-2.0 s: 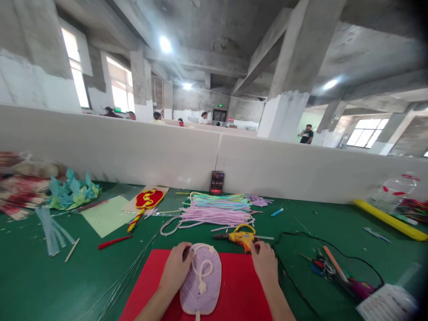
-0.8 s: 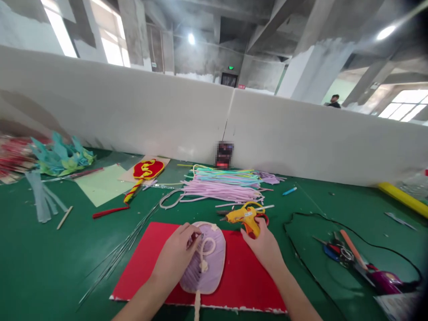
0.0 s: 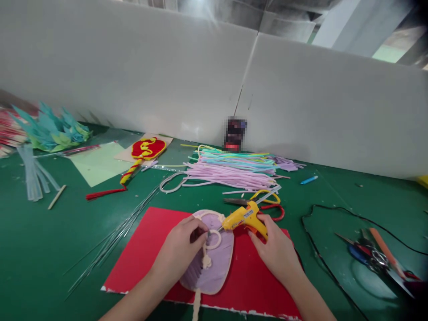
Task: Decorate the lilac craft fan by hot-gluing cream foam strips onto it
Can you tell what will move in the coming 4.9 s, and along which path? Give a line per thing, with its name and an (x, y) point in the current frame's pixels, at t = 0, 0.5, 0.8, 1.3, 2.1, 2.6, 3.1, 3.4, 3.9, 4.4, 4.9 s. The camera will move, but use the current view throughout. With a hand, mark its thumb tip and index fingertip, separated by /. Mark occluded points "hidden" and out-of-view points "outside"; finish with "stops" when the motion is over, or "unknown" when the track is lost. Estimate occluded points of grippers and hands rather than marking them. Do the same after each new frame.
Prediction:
lilac craft fan with cream trim and handle: (209, 254) (209, 253) (209, 253) (209, 253) (209, 254) (209, 254) (196, 248) stops
yellow hot glue gun: (245, 217) (247, 217) (248, 217) (247, 217) (248, 217) (251, 218) (266, 207) (220, 225) (227, 240) (224, 239) (231, 251)
left hand: (203, 234)/(207, 234) (204, 234)/(206, 236) (203, 235)/(206, 236) (203, 235)/(206, 237) (204, 234)/(206, 237) (203, 235)/(206, 237) (230, 271)/(242, 256) (227, 278)/(240, 274) (225, 274)/(236, 271) (222, 271)/(231, 279) (228, 287)/(232, 293)
right hand: (253, 230)/(254, 220) (256, 231)/(256, 221) (257, 231)/(257, 221) (258, 231)/(257, 222) (257, 232)/(258, 222) (260, 232)/(263, 223) (257, 231)/(273, 213) (227, 262)/(237, 232) (273, 251)/(270, 230) (276, 269)/(264, 254) (275, 277)/(270, 293)

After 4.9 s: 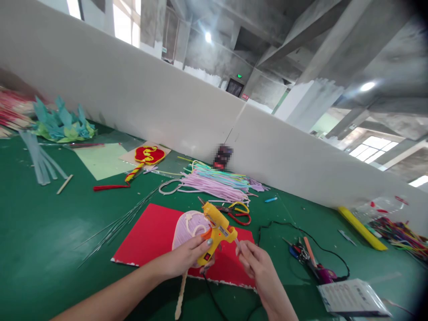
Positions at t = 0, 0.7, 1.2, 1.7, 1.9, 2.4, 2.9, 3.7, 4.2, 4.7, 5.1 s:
lilac craft fan with cream trim and handle: (189, 230) (189, 230) (189, 230) (189, 230) (189, 230) (189, 230) (197, 237) stops
yellow hot glue gun: (218, 227) (216, 224) (225, 239) (252, 230) (255, 213) (237, 215) (229, 220) (226, 220) (227, 221) stops
left hand: (216, 241)/(215, 255) (215, 238)/(216, 250) (220, 253)/(227, 256) (217, 264)/(224, 264) (207, 243)/(210, 247) (198, 216)/(202, 220) (197, 226)/(200, 227) stops
right hand: (240, 241)/(237, 256) (240, 241)/(236, 236) (224, 256)/(221, 249) (254, 240)/(244, 238) (257, 218)/(251, 224) (229, 224)/(238, 223) (228, 230)/(233, 222) (229, 229)/(230, 221) (229, 229)/(230, 222) (232, 230)/(232, 223) (234, 232)/(234, 224)

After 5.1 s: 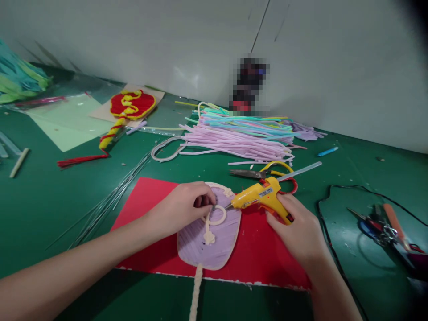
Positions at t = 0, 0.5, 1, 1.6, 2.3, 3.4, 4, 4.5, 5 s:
yellow hot glue gun: (262, 194) (263, 196) (263, 197) (263, 197) (289, 184) (292, 188) stops
left hand: (210, 207)/(214, 207) (209, 207)/(216, 208) (217, 220)/(217, 209) (218, 221)/(218, 209) (219, 217)/(217, 209) (203, 224)/(214, 214) stops
right hand: (270, 210)/(269, 196) (270, 211)/(269, 197) (270, 211)/(268, 198) (271, 213)/(269, 200) (287, 193)/(298, 194) (232, 232)/(224, 215) (223, 234)/(221, 211) (228, 233)/(226, 214) (224, 233)/(221, 212)

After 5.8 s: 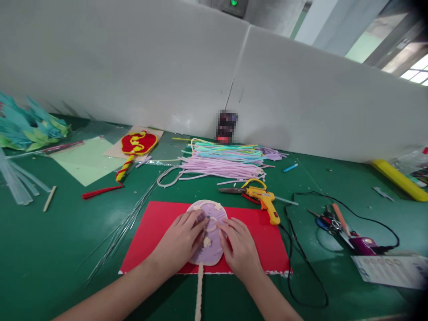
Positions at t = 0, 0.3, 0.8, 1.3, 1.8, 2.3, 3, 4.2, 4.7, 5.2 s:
lilac craft fan with cream trim and handle: (207, 234) (209, 233) (205, 230) (205, 230) (205, 230) (203, 232) (228, 208) (228, 211) stops
yellow hot glue gun: (264, 199) (264, 199) (264, 199) (265, 195) (268, 196) (265, 194) (284, 198) stops
left hand: (201, 232)/(210, 222) (200, 229)/(208, 220) (247, 239)/(251, 234) (279, 214)/(271, 217) (291, 246)/(288, 232) (192, 215)/(186, 215) (219, 194)/(212, 194) (228, 204)/(217, 194) (223, 203)/(212, 193) (222, 202)/(213, 194)
right hand: (223, 236)/(217, 226) (242, 229)/(237, 221) (312, 231)/(304, 227) (312, 236)/(302, 233) (292, 211)/(287, 207) (271, 201)/(269, 204) (245, 196)/(236, 197) (239, 197)/(231, 195) (236, 200)/(229, 199) (235, 200)/(229, 197)

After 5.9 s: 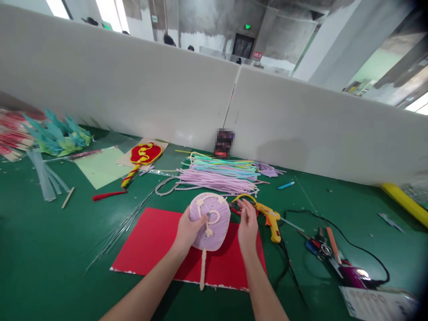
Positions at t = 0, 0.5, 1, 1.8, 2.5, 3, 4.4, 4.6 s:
left hand: (208, 214)/(201, 204) (210, 213)/(203, 202) (212, 214)/(209, 207) (212, 219)/(211, 213) (212, 218)/(210, 211) (212, 218)/(210, 212) (215, 218)/(212, 208) (214, 218)/(211, 207)
right hand: (244, 208)/(243, 201) (227, 214)/(224, 209) (223, 215)/(221, 208) (222, 218)/(219, 213) (223, 218)/(219, 212) (223, 219)/(220, 211) (225, 217)/(225, 211) (226, 216)/(224, 211)

